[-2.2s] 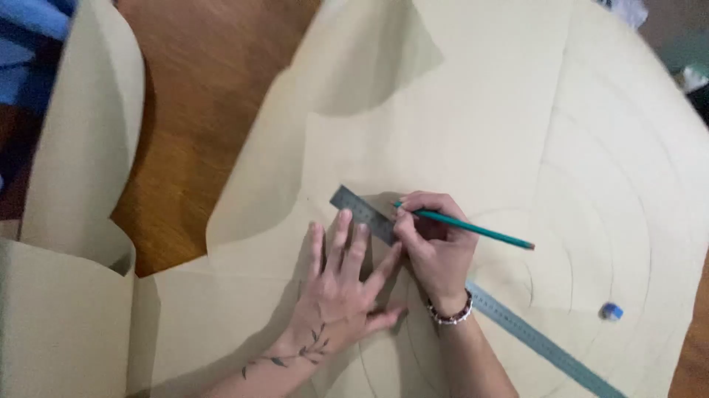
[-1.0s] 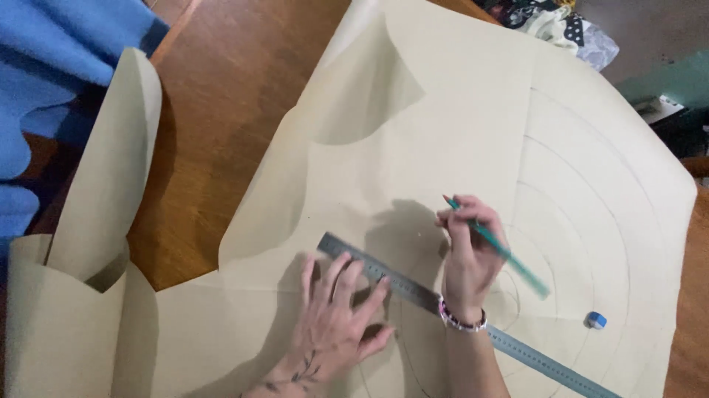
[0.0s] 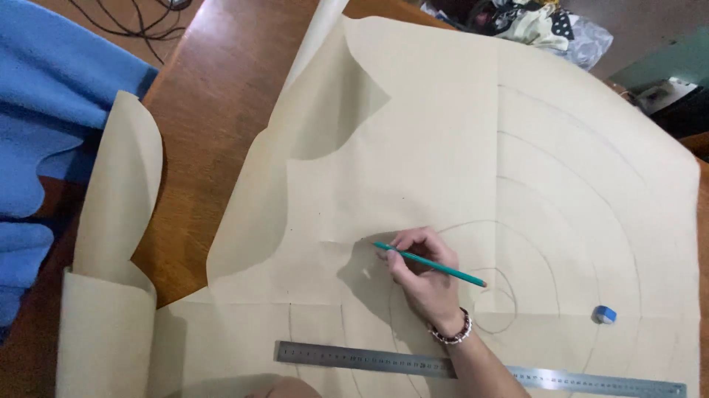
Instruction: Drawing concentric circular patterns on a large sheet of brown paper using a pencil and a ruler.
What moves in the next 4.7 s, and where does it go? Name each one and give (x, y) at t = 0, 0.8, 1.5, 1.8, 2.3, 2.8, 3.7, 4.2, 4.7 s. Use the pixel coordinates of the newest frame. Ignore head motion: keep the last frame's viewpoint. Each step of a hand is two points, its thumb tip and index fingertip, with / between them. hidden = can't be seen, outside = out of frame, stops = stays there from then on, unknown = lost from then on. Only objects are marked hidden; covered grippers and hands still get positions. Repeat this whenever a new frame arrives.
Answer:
teal pencil: (430, 263) (418, 271) (401, 309) (399, 310) (408, 295) (404, 297) (423, 262) (428, 257) (443, 244)
right hand: (388, 251)/(399, 250) (389, 262)/(394, 261) (373, 307)/(376, 310) (375, 306)/(376, 310) (377, 289)/(379, 294) (377, 293)/(379, 298) (397, 254)/(396, 257) (403, 245)/(405, 246) (422, 228)/(424, 228)

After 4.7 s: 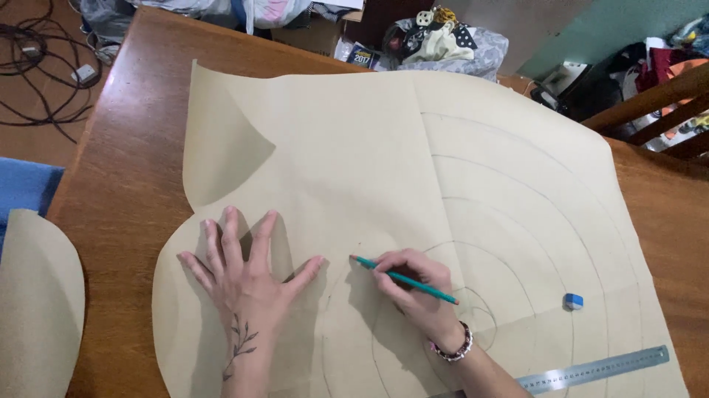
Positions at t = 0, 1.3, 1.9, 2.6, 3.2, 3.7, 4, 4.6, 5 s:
teal pencil: (405, 280) (445, 249) (479, 238) (454, 246) (463, 243) (468, 240) (447, 248) (430, 255) (427, 259)
right hand: (381, 269)/(383, 268) (421, 239)/(425, 240) (461, 220)/(465, 225) (438, 230)/(444, 235) (441, 231)/(446, 237) (448, 227)/(454, 233) (423, 239)/(429, 242) (409, 246)/(416, 251) (403, 251)/(412, 256)

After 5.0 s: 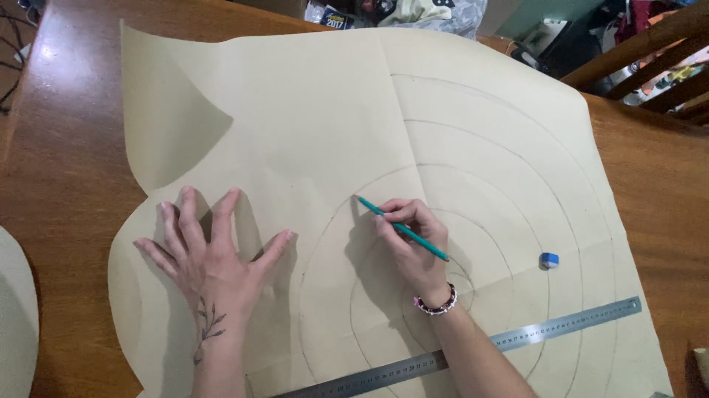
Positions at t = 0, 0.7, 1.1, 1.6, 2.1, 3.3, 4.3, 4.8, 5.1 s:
teal pencil: (402, 228) (366, 270) (364, 282) (360, 301) (362, 308) (366, 194) (416, 168) (439, 157) (428, 159)
right hand: (378, 221)/(386, 226) (346, 267)/(355, 269) (344, 283)/(354, 286) (337, 305)/(346, 309) (336, 318)/(349, 319) (343, 186)/(355, 191) (398, 156)/(407, 162) (423, 143)/(430, 152) (413, 147)/(419, 156)

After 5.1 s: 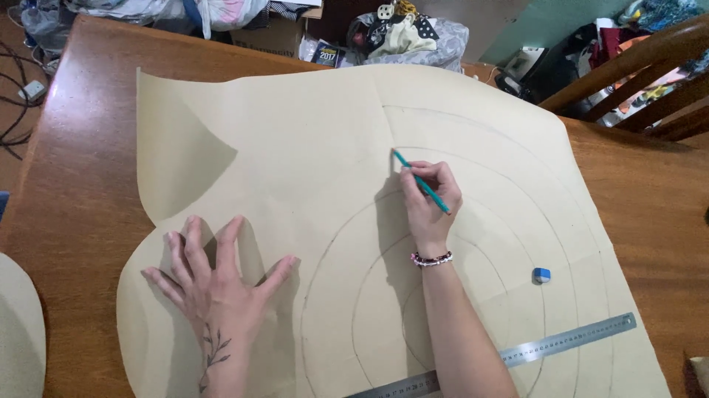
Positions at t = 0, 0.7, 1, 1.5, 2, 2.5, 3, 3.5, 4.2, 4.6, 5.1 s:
teal pencil: (421, 181) (424, 182) (402, 188) (399, 191) (391, 193) (377, 200) (346, 225) (348, 229) (346, 233) (317, 289) (298, 371)
left hand: (293, 261)/(238, 224) (293, 261)/(239, 225) (295, 261)/(240, 224) (294, 261)/(239, 224) (294, 260)/(239, 223) (295, 260)/(239, 221) (291, 259)/(237, 222) (206, 246)/(199, 226) (190, 258)/(206, 234) (192, 255)/(206, 235) (184, 263)/(204, 239)
right hand: (406, 170)/(412, 180) (407, 171)/(414, 181) (383, 180)/(392, 188) (380, 182)/(388, 190) (371, 185)/(380, 192) (358, 195)/(369, 202) (327, 222)/(340, 228) (328, 226)/(340, 229) (323, 233)/(334, 233) (295, 294)/(302, 291) (283, 387)/(290, 382)

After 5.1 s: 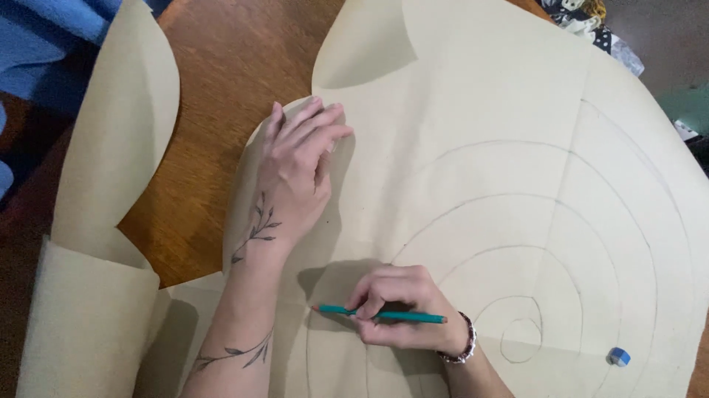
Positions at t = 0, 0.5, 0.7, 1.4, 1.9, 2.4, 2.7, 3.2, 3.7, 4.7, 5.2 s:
teal pencil: (380, 314) (378, 316) (398, 285) (413, 259) (379, 323) (382, 320) (397, 297) (404, 284) (408, 272) (431, 244) (455, 228)
right hand: (357, 318)/(370, 320) (355, 320)/(369, 320) (365, 281)/(381, 291) (386, 264)/(403, 263) (353, 326)/(357, 325) (358, 322)/(358, 320) (368, 297)/(369, 297) (377, 278)/(379, 280) (382, 265)/(381, 267) (406, 232)/(409, 231) (430, 213)/(434, 212)

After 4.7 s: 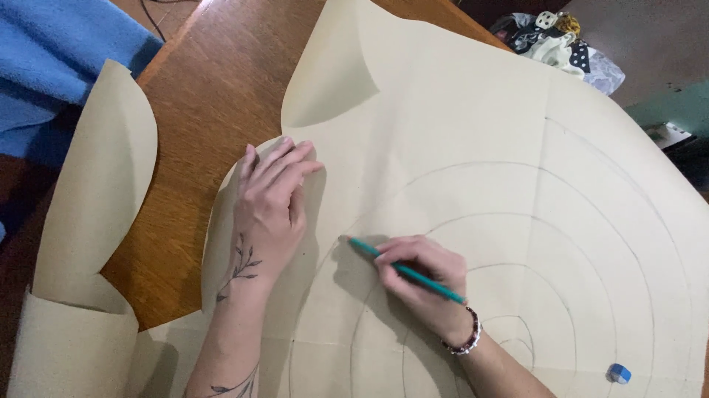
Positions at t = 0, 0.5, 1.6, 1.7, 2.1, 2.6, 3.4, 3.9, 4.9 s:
teal pencil: (405, 270) (429, 251) (544, 224) (545, 224) (590, 249) (606, 260) outside outside outside
left hand: (297, 181)/(323, 170) (299, 180)/(322, 171) (301, 178)/(322, 172) (300, 178)/(321, 171) (336, 181)/(331, 164) (458, 343)/(465, 283) outside outside outside
right hand: (381, 258)/(382, 258) (404, 238)/(407, 238) (540, 197)/(549, 204) (548, 201)/(553, 202) (588, 224)/(597, 223) (616, 240)/(593, 239) outside outside outside

